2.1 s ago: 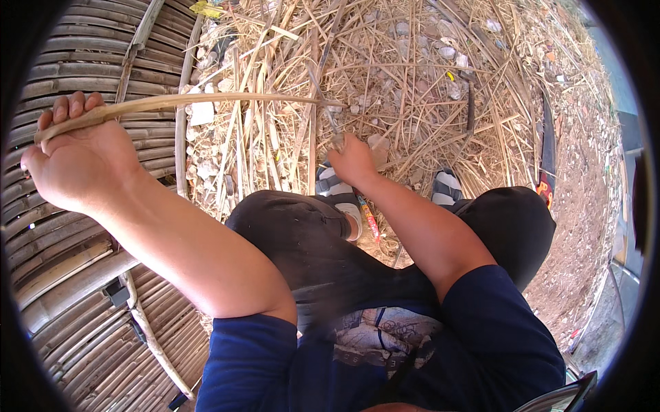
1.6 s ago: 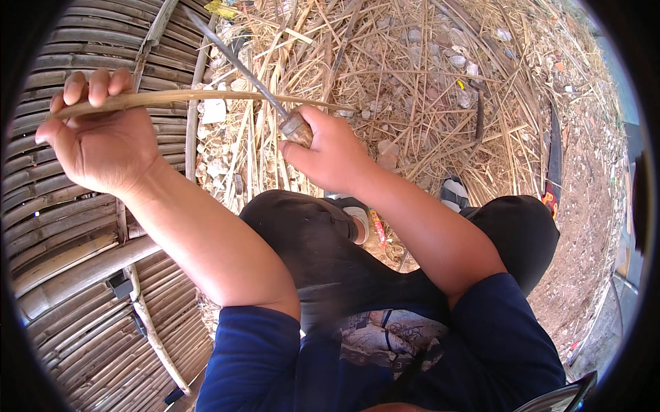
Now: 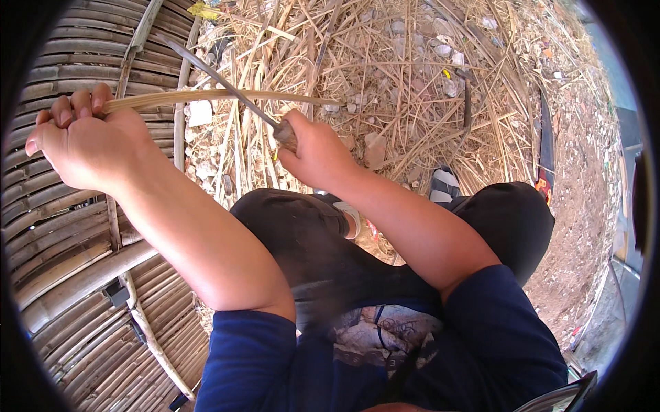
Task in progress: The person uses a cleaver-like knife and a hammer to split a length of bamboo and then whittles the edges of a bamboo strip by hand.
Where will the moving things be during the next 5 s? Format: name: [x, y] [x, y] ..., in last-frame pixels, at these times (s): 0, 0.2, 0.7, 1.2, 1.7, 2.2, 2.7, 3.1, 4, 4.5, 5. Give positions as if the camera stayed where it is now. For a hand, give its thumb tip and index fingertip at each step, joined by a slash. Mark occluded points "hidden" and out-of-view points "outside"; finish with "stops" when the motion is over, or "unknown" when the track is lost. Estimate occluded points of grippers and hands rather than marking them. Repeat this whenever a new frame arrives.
thin bamboo strip: [201, 95] [199, 97] [192, 89] [192, 97] [198, 91] [205, 89] [197, 100] [200, 106] [197, 103] [196, 102] [192, 105]
knife with wooden handle: [237, 94] [325, 108] [330, 105] [321, 109] [334, 112] [327, 108] [317, 108] [323, 114] [269, 101] [289, 106] [244, 97]
left hand: [33, 129]/[55, 112] [30, 137]/[53, 110] [28, 126]/[53, 105] [33, 132]/[56, 111] [31, 128]/[58, 108] [34, 133]/[59, 111] [39, 140]/[59, 122] [42, 137]/[64, 122] [35, 146]/[57, 131] [36, 141]/[53, 127] [33, 135]/[52, 147]
right hand: [293, 151]/[298, 131] [332, 149]/[339, 137] [338, 151]/[345, 138] [327, 152]/[333, 136] [341, 153]/[348, 144] [333, 153]/[340, 139] [332, 149]/[338, 137] [331, 157]/[339, 138] [308, 158]/[314, 144] [322, 161]/[331, 150] [303, 152]/[307, 137]

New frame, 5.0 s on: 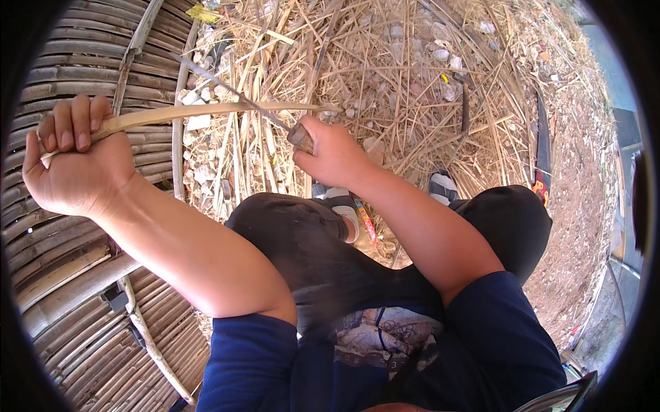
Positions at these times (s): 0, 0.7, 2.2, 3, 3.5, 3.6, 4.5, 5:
knife with wooden handle: [245, 101] [328, 112] [327, 117] [313, 125] [318, 125] [333, 119] [317, 121] [271, 115]
left hand: [33, 135]/[53, 149] [31, 160]/[60, 175] [34, 151]/[63, 166] [36, 145]/[61, 166] [37, 141]/[57, 165] [37, 145]/[58, 167] [36, 141]/[56, 163] [28, 157]/[56, 175]
right hand: [304, 157]/[308, 141] [335, 158]/[342, 144] [330, 159]/[338, 148] [327, 163]/[332, 149] [330, 162]/[336, 148] [343, 164]/[351, 151] [328, 162]/[335, 152] [290, 160]/[295, 146]

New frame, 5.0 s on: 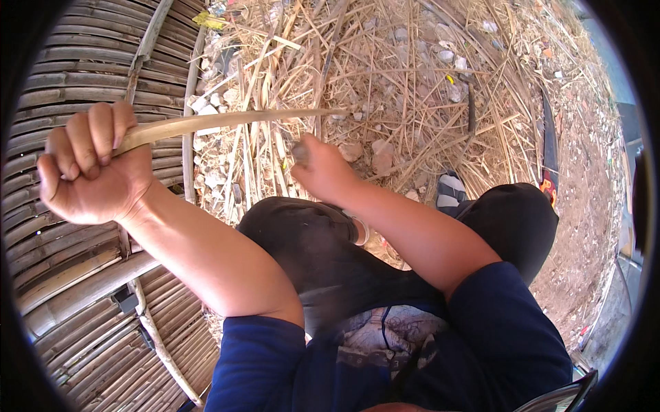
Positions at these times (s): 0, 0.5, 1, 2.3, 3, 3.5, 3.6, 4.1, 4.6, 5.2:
thin bamboo strip: [208, 121] [211, 123] [199, 127] [199, 111] [199, 105] [196, 105] [193, 109] [201, 116] [209, 114] [208, 115]
knife with wooden handle: [276, 124] [301, 124] [300, 99] [283, 103] [238, 85] [232, 93] [256, 95] [217, 124] [272, 114] [267, 113]
left hand: [44, 165]/[72, 183] [47, 175]/[77, 188] [45, 165]/[75, 176] [48, 161]/[78, 130] [41, 144]/[70, 116] [43, 138]/[74, 118] [43, 141]/[73, 123] [47, 153]/[72, 138] [48, 157]/[72, 139] [44, 161]/[71, 139]
right hand: [297, 167]/[301, 153] [315, 167]/[317, 146] [317, 146]/[324, 138] [311, 159]/[317, 142] [286, 154]/[291, 132] [279, 160]/[288, 142] [284, 160]/[293, 142] [283, 173]/[285, 153] [302, 164]/[309, 150] [296, 162]/[304, 145]

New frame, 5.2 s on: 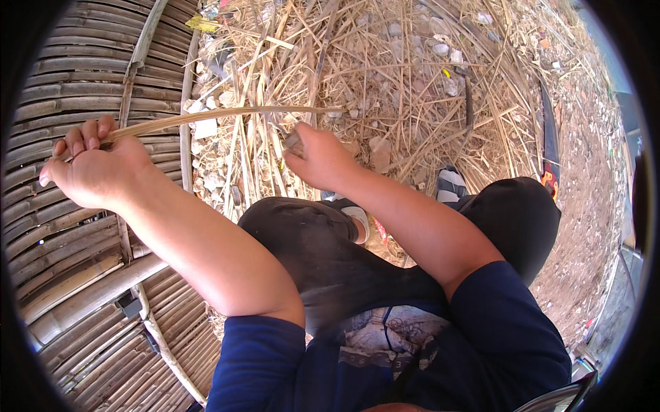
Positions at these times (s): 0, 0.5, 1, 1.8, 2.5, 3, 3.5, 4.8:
thin bamboo strip: [201, 115] [206, 110] [209, 111] [203, 121] [207, 117] [198, 124] [197, 125] [129, 246]
knife with wooden handle: [263, 111] [294, 100] [323, 118] [213, 121] [337, 119] [334, 119] [357, 140] [412, 77]
left hand: [40, 169]/[65, 146] [46, 161]/[63, 147] [48, 162]/[69, 143] [48, 186]/[69, 153] [50, 188]/[73, 150] [50, 187]/[72, 151] [51, 181]/[73, 148] [61, 296]/[54, 274]
right hand: [294, 159]/[302, 143] [312, 157]/[317, 141] [328, 159]/[334, 146] [275, 168]/[280, 149] [343, 164]/[351, 153] [342, 160]/[347, 150] [357, 164]/[362, 150] [426, 112]/[431, 87]

